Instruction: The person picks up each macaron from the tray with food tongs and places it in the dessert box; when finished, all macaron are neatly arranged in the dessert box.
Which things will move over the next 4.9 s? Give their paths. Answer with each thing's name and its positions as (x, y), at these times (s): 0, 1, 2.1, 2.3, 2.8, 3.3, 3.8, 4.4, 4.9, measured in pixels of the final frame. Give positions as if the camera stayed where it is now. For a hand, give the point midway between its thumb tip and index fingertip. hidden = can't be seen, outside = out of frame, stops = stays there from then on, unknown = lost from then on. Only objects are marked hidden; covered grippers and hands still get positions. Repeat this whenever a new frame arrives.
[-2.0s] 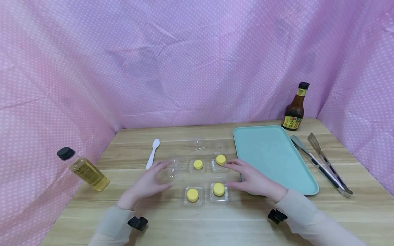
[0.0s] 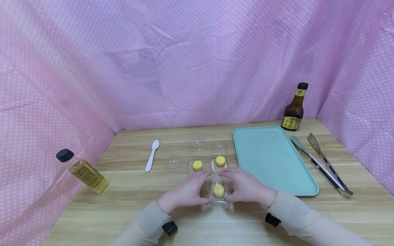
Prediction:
left hand: (211, 187) (213, 195) (212, 187) (208, 181) (186, 168) (176, 163) (177, 164) (176, 166) (174, 166)
right hand: (221, 189) (223, 196) (223, 194) (225, 189) (227, 185) (226, 182) (225, 182) (220, 180) (218, 181)

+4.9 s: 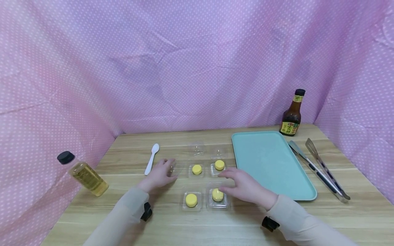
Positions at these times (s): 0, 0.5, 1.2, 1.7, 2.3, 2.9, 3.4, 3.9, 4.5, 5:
clear plastic dessert box lid: (174, 168) (173, 167) (172, 166) (179, 170) (189, 178) (192, 187) (192, 195) (191, 198) stops
left hand: (173, 169) (171, 167) (171, 165) (176, 172) (182, 180) (184, 191) (184, 198) (185, 199) stops
right hand: (218, 184) (217, 184) (212, 183) (204, 185) (198, 184) (195, 189) (195, 198) (194, 199) (196, 203) (195, 204)

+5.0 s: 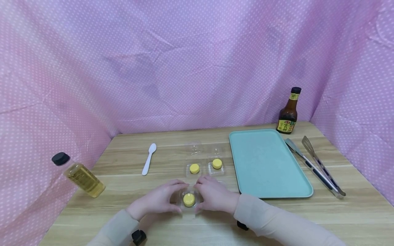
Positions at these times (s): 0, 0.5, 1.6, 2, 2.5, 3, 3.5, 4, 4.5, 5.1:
left hand: (183, 201) (183, 201) (182, 185) (182, 171) (182, 155) (182, 145) (188, 143) (193, 147) (190, 149) (187, 150)
right hand: (193, 203) (193, 204) (194, 197) (202, 191) (215, 183) (221, 181) (222, 180) (223, 181) (224, 180) (224, 177)

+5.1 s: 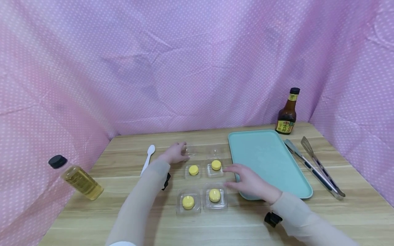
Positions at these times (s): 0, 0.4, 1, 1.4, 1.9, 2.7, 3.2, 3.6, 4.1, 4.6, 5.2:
clear plastic dessert box lid: (190, 151) (186, 148) (188, 148) (193, 155) (194, 162) (194, 166) (194, 167) (194, 168) stops
left hand: (186, 152) (183, 150) (188, 149) (191, 156) (189, 162) (189, 167) stops
right hand: (223, 178) (220, 174) (216, 166) (210, 164) (200, 163) (195, 167) (192, 167) (191, 168) (193, 170) (192, 170) (195, 168)

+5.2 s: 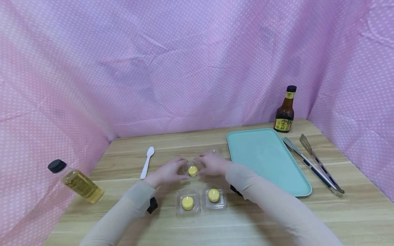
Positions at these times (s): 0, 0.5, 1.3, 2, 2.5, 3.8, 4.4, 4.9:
clear plastic dessert box lid: (215, 151) (215, 151) (215, 151) (215, 151) (215, 150) (215, 150) (213, 158) (213, 164)
left hand: (187, 170) (188, 167) (191, 168) (192, 169) (192, 169) (197, 157) unknown
right hand: (194, 168) (205, 157) (216, 150) (213, 153) (212, 153) (214, 151) (215, 159) (214, 166)

